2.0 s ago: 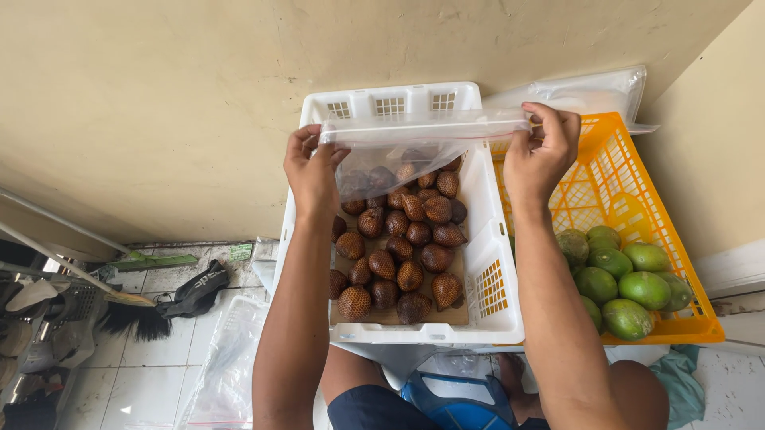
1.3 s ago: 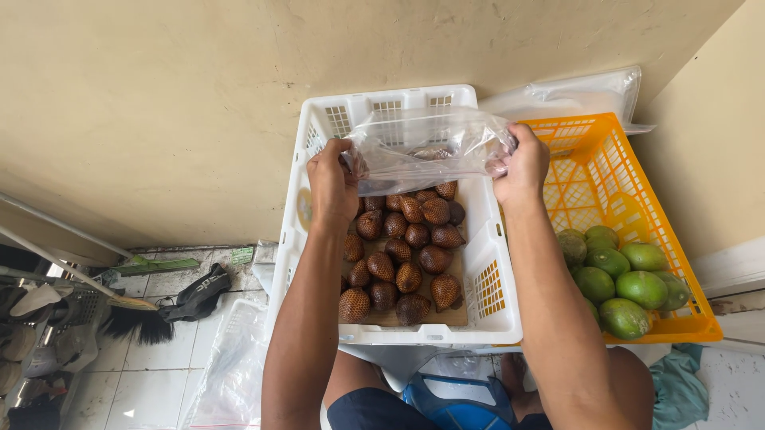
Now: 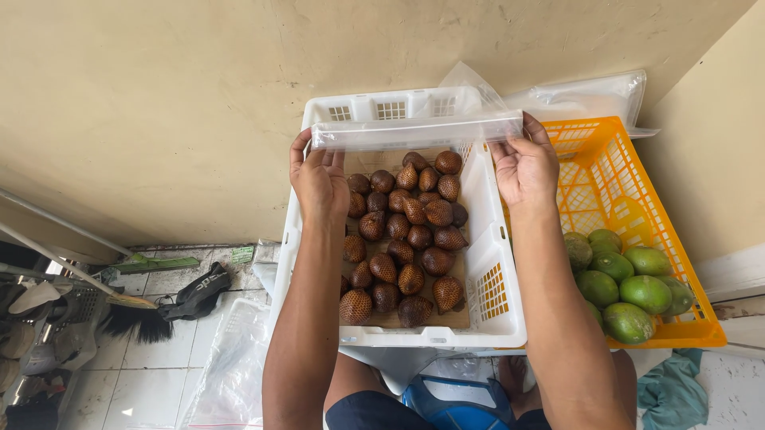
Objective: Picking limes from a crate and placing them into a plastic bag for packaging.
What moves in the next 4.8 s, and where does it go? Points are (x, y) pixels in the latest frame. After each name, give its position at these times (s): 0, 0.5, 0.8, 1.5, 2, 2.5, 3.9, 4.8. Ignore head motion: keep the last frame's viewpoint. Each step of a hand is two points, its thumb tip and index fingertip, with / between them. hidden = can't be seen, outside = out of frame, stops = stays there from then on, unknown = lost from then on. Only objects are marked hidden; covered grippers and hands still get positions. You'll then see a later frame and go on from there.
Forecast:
clear plastic zip bag: (421, 128) (438, 140) (436, 154) (425, 156) (417, 147) (430, 131) (394, 145) (437, 141)
left hand: (319, 140)/(309, 130) (351, 145)/(348, 153) (350, 145)/(347, 159) (341, 159)/(340, 147) (313, 135)/(329, 133) (332, 155)/(325, 131) (308, 136)/(298, 134) (365, 151)/(356, 137)
right hand: (507, 130)/(520, 115) (528, 125)/(518, 130) (517, 128)/(521, 142) (518, 132)/(510, 136) (513, 125)/(500, 114) (521, 130)/(527, 111) (482, 139)/(480, 142) (525, 133)/(530, 116)

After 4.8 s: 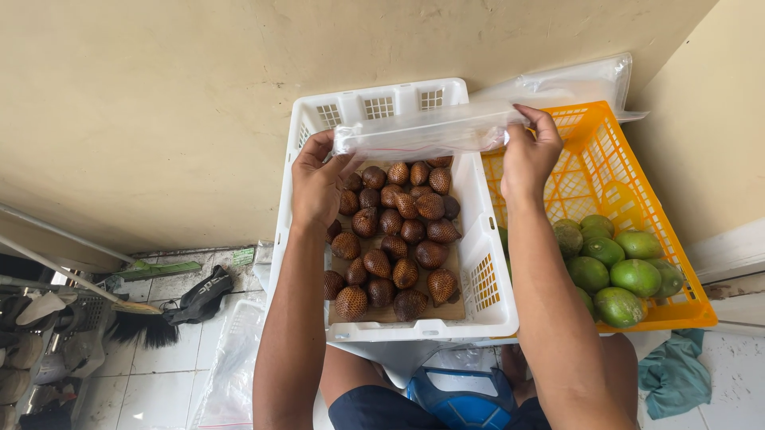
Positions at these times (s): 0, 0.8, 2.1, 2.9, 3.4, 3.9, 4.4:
clear plastic zip bag: (424, 134) (421, 149) (413, 161) (424, 144) (422, 143) (502, 151) (565, 159)
left hand: (352, 147)/(342, 133) (329, 143)/(332, 144) (391, 168)/(382, 145) (362, 166)/(372, 147) (355, 162)/(355, 137) (394, 167)/(394, 141) (408, 179)/(418, 153)
right hand: (513, 121)/(517, 104) (506, 124)/(505, 125) (456, 143)/(462, 114) (486, 128)/(485, 113) (472, 135)/(506, 94) (411, 179)/(415, 155) (561, 184)/(568, 165)

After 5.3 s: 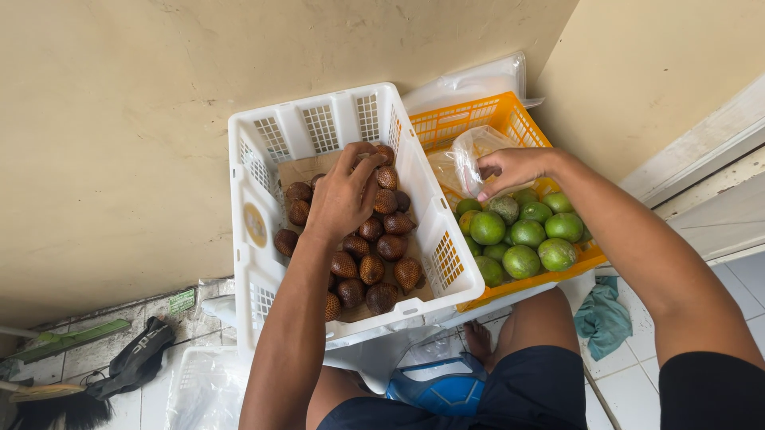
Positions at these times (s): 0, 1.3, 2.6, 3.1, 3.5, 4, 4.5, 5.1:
clear plastic zip bag: (471, 161) (474, 161) (475, 159) (482, 145) stops
left hand: (372, 173)/(385, 160) (396, 164)/(405, 159) (431, 171)/(434, 168) (463, 176)/(454, 175) (459, 181)/(450, 184) (457, 179)/(454, 187) stops
right hand: (478, 203)/(467, 179) (514, 175)/(509, 141) (527, 159)/(509, 149) (524, 161)/(515, 147) (525, 164)/(514, 149) (525, 158)/(516, 145) (523, 157)/(515, 147) (531, 143)/(526, 138)

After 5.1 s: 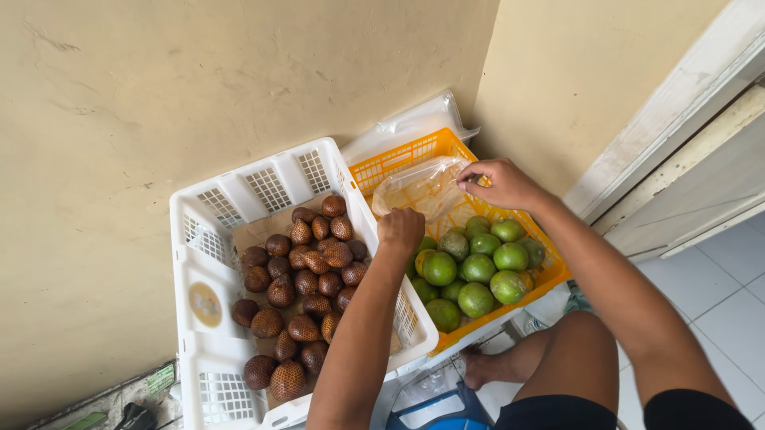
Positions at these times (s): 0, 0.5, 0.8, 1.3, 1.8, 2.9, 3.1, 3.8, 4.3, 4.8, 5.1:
green lime: (510, 257) (513, 253) (521, 197) (441, 178) (405, 210) stops
green lime: (507, 287) (507, 287) (507, 287) (507, 287) (507, 287) (507, 287) (507, 287) (507, 287) (504, 278) (506, 200) (444, 182)
right hand: (464, 185)/(458, 181) (519, 268)/(495, 239) (513, 213)/(502, 189) (430, 194)/(427, 173) (415, 200)/(407, 190) (478, 213)/(477, 211) (480, 212)/(478, 210) (478, 219)/(470, 214) (490, 297)/(511, 269) (499, 211)/(491, 191) (438, 196)/(431, 174)

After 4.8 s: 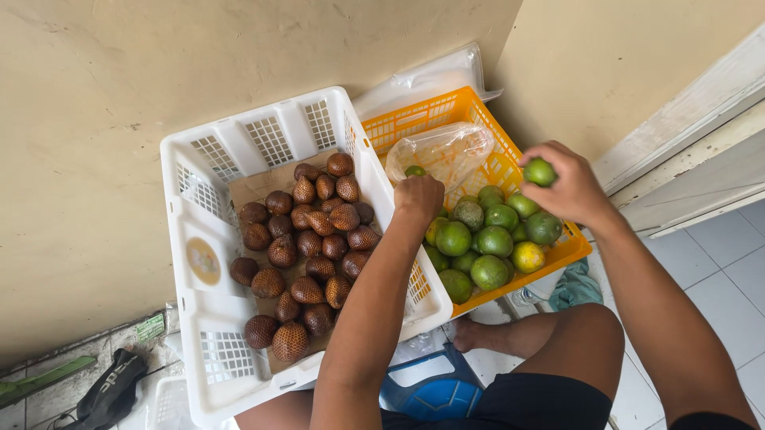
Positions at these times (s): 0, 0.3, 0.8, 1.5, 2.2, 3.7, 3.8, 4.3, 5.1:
green lime: (539, 172) (468, 146) (455, 161) (486, 145) (461, 162) stops
left hand: (426, 193)/(427, 199) (430, 192)/(428, 198) (435, 190)/(433, 195) (413, 168)/(405, 168) (415, 178)/(405, 183) stops
right hand: (528, 182)/(522, 160) (459, 161)/(453, 137) (467, 170)/(447, 159) (480, 158)/(469, 139) (465, 175)/(448, 159) (492, 157)/(488, 161) (493, 157)/(488, 162) (438, 165)/(431, 165) (509, 251)/(497, 235)

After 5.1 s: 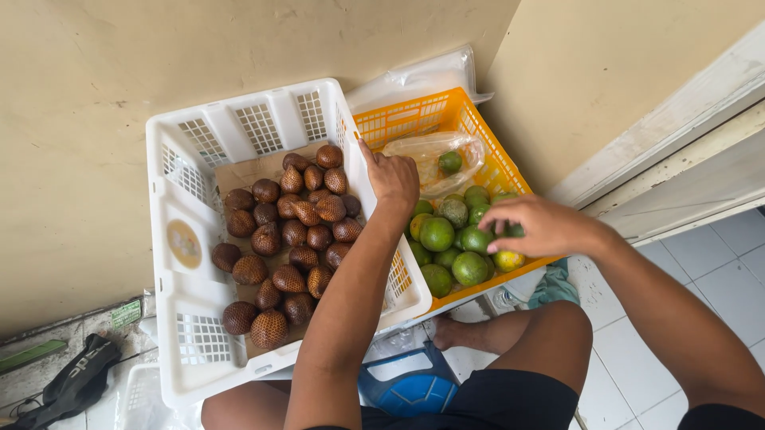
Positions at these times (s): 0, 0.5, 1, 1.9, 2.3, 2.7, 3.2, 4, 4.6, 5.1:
clear plastic zip bag: (436, 162) (437, 163) (418, 160) (431, 154) stops
green lime: (471, 268) (487, 254) (448, 155) (432, 168) (432, 169) (433, 170) (431, 168) (432, 171) hidden hidden
right hand: (491, 247)/(480, 231) (481, 263)/(487, 236) (435, 167)/(434, 148) (429, 183)/(424, 158) (430, 185)/(426, 159) (430, 188)/(428, 164) (432, 183)/(437, 168) (432, 183)/(431, 162) (423, 181)/(423, 180) (425, 179)/(416, 183)

